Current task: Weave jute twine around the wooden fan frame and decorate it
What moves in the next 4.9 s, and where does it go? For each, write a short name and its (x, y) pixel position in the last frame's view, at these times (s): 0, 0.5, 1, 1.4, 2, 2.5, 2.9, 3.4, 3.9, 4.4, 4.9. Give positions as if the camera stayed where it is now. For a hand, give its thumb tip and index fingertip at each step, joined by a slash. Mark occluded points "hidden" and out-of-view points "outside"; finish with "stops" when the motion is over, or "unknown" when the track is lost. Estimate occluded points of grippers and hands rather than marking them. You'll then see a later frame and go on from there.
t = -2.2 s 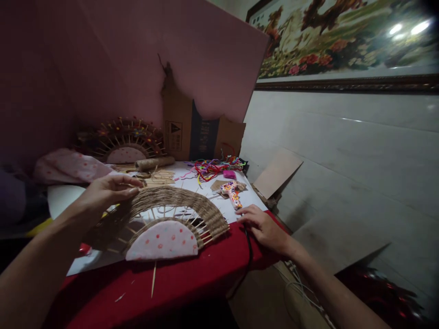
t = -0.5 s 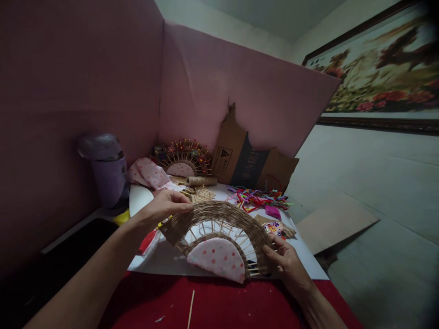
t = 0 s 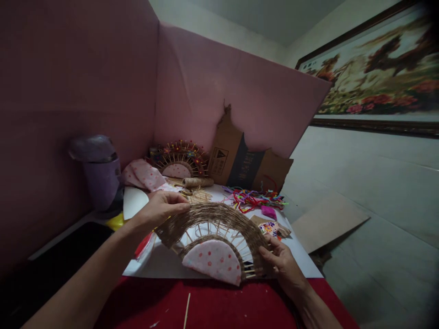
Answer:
jute-woven fan with pink dotted center: (214, 240) (219, 238) (220, 237) (219, 237) (219, 238) (218, 239) (217, 240) (218, 240) (222, 241) (222, 237) (218, 239)
left hand: (192, 207)/(189, 209) (194, 206)/(190, 209) (195, 206)/(192, 209) (197, 208)/(192, 210) (196, 209)/(193, 211) (197, 209)/(198, 211) (194, 211)/(196, 213) (188, 201)/(189, 204) (195, 223)/(189, 225) (195, 213)/(185, 217) unknown
right hand: (259, 246)/(258, 244) (260, 215)/(259, 201) (230, 209)/(228, 189) (232, 208)/(230, 190) (230, 204)/(227, 186) (205, 202)/(194, 190) (198, 199)/(191, 195) (199, 196)/(191, 193) (202, 197)/(193, 193) (210, 188)/(206, 184) (243, 194)/(239, 196)

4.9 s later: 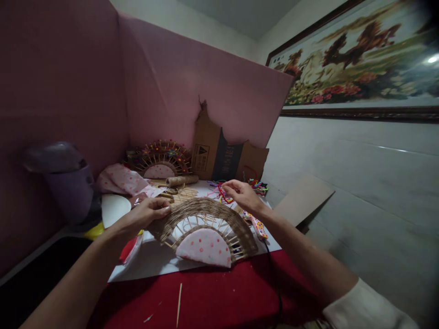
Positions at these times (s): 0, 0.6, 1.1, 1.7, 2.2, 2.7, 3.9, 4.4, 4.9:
jute-woven fan with pink dotted center: (203, 231) (198, 234) (196, 244) (195, 243) (196, 246) (198, 243) (200, 244) (200, 244) (196, 246)
floral-patterned hot glue gun: (255, 222) (255, 222) (255, 222) (255, 222) (255, 222) (255, 222) (264, 213) (268, 187) (217, 193)
right hand: (223, 186)/(220, 189) (180, 189)/(184, 193) (184, 212)/(178, 204) (186, 205)/(180, 194) (191, 204)/(185, 195) (249, 197)/(248, 200) (262, 211)/(262, 215) (270, 194)/(265, 193) (232, 205)/(241, 227)

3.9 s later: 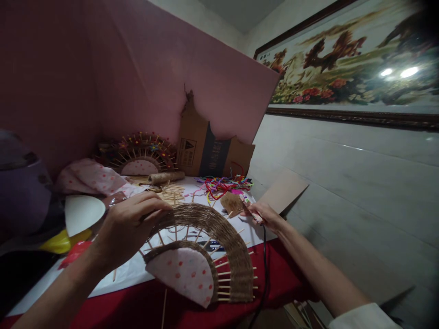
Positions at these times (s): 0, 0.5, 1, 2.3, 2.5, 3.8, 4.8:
floral-patterned hot glue gun: (251, 210) (258, 186) (197, 199) hidden hidden (183, 197) (147, 201)
small brown cardboard scrap: (231, 203) (239, 215) stops
right hand: (248, 207)/(248, 212) (257, 190)/(252, 190) (221, 206)/(230, 228) (194, 207)/(216, 221) (195, 206)/(216, 220) (216, 201)/(220, 223) (196, 202)/(215, 225)

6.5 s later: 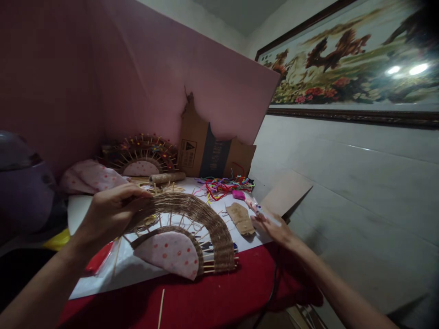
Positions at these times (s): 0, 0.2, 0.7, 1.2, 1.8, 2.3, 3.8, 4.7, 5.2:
floral-patterned hot glue gun: (254, 207) (250, 223) hidden hidden hidden hidden hidden hidden hidden
right hand: (254, 216)/(256, 217) (255, 229)/(254, 227) (198, 198)/(191, 195) (164, 204)/(161, 196) (165, 198)/(164, 197) (172, 199)/(166, 192) (165, 203)/(153, 192) (161, 201)/(154, 191) (167, 196)/(156, 194)

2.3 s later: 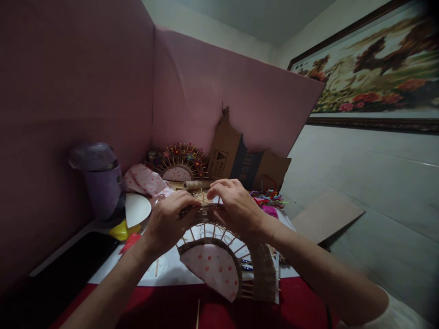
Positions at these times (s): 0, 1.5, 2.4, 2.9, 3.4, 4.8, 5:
left hand: (197, 208)/(201, 207) (197, 204)/(198, 206) (197, 205)/(198, 206) (197, 205)/(198, 206) (196, 202)/(198, 195) (202, 201)/(204, 193) (187, 192)/(186, 184)
right hand: (214, 206)/(209, 200) (209, 210)/(199, 198) (205, 208)/(199, 197) (209, 203)/(201, 201) (206, 200)/(199, 188) (204, 200)/(201, 186) (209, 199)/(203, 185)

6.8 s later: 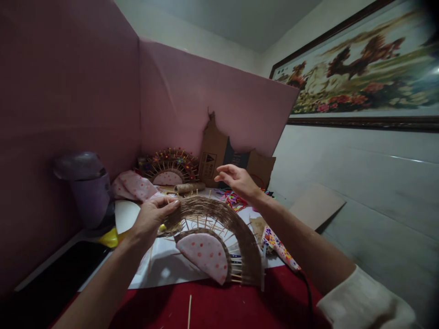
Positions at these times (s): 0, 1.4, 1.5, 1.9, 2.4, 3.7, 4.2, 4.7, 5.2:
jute-woven fan with pink dotted center: (207, 235) (209, 234) (208, 233) (204, 232) (204, 232) (207, 246) (208, 243) (210, 246) (212, 244)
floral-patterned hot glue gun: (272, 239) (272, 239) (272, 239) (275, 237) (278, 233) (252, 202) (249, 203) (248, 208) (246, 211)
left hand: (183, 203)/(180, 206) (183, 203)/(179, 205) (183, 203)/(179, 204) (179, 207)/(176, 205) (177, 209)/(178, 206) (195, 214)/(200, 210) (203, 206)/(203, 203) (213, 206)/(212, 204) (217, 208)/(218, 203)
right hand: (218, 175)/(216, 173) (236, 196)/(235, 186) (254, 193)/(252, 187) (277, 250)/(276, 237) (281, 244)/(278, 233) (250, 205)/(241, 208) (248, 211)/(239, 220) (245, 218)/(244, 235) (243, 224)/(234, 223)

